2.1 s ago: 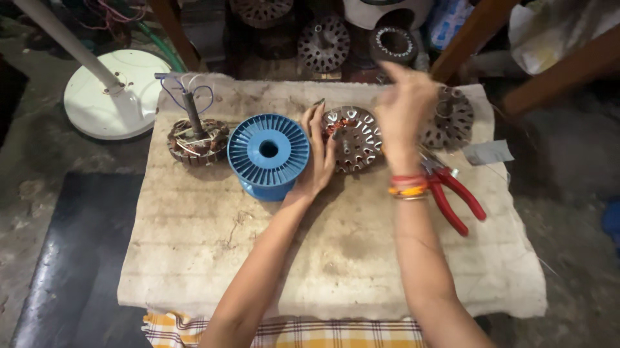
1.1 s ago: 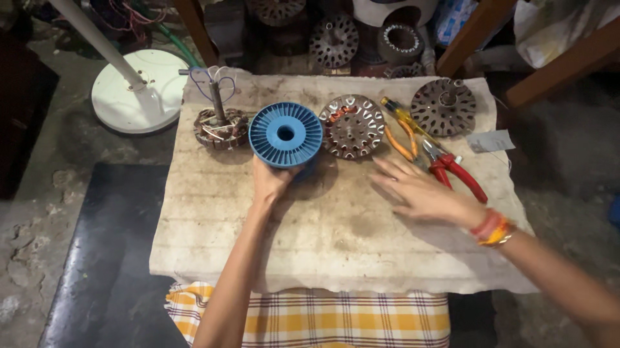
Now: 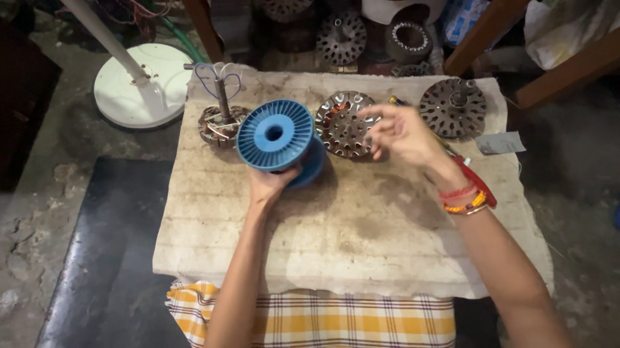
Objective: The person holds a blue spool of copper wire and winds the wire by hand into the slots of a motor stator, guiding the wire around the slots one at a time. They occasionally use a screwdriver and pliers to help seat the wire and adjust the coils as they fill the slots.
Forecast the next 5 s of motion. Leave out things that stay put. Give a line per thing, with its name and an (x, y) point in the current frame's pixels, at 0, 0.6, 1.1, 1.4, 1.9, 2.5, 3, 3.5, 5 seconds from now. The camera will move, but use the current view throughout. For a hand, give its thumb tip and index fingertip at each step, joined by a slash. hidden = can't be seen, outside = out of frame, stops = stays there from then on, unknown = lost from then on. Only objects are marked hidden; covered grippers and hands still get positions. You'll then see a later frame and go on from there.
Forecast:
blue spool of copper wire: (281, 143) (283, 140) (264, 129) (278, 131) (304, 155) (275, 138) (266, 131) (297, 144) (264, 134)
left hand: (301, 165)/(284, 141) (255, 145)/(298, 132) (247, 143)/(286, 124) (285, 145)/(289, 132) (294, 167)/(297, 148) (258, 148)/(285, 135) (270, 154)/(277, 134) (301, 164)/(291, 139) (271, 150)/(275, 131)
right hand: (374, 139)/(358, 115) (331, 143)/(336, 132) (314, 171)/(314, 162) (311, 179)/(316, 170) (362, 129)/(364, 116) (328, 152)/(331, 126) (302, 182)/(322, 140) (322, 151)/(338, 111) (306, 189)/(315, 151)

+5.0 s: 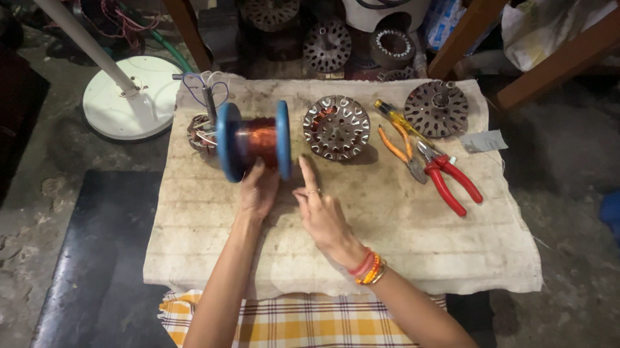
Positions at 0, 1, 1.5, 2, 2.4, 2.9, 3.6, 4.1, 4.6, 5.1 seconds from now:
blue spool of copper wire: (255, 141) (280, 162) (252, 142) (276, 142) (283, 156) (241, 141) (262, 138) (272, 132) stops
left hand: (263, 157)/(266, 138) (260, 172)/(286, 150) (240, 164)/(268, 137) (287, 157)/(270, 136) (270, 164)/(277, 147) (229, 161)/(257, 133) (279, 154)/(259, 143) (313, 207)/(301, 194) (348, 161)/(327, 124) (350, 159)/(326, 114)
right hand: (299, 195)/(306, 157) (322, 151)/(335, 106) (303, 184)/(319, 140) (302, 177)/(320, 137) (328, 134)/(365, 85) (301, 180)/(322, 136) (339, 124)/(323, 113) (337, 107)/(339, 60) (358, 108)/(361, 57) (363, 115)/(352, 68)

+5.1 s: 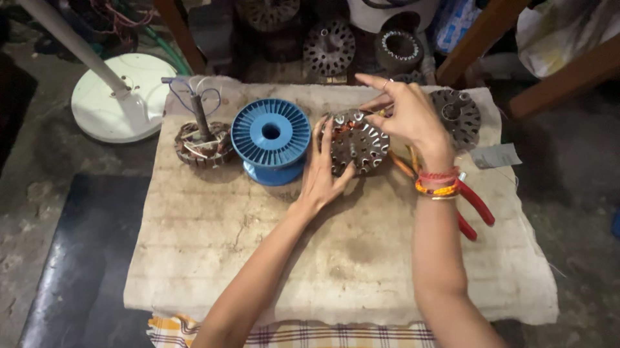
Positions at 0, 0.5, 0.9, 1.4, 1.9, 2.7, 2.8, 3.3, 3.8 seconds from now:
left hand: (351, 166)/(326, 119) (348, 165)/(326, 120) (342, 158)/(324, 118) (336, 155)/(319, 117) (333, 157)/(316, 118) (337, 166)/(315, 124) (340, 168)/(315, 125) (346, 171)/(319, 123) (346, 170)/(318, 122)
right hand: (365, 120)/(355, 71) (361, 112)/(343, 83) (365, 110)/(344, 82) (366, 108)/(348, 75) (365, 90)/(369, 52) (362, 91)/(376, 48) (353, 92)/(370, 49) (342, 98)/(356, 47) (348, 121)/(339, 70)

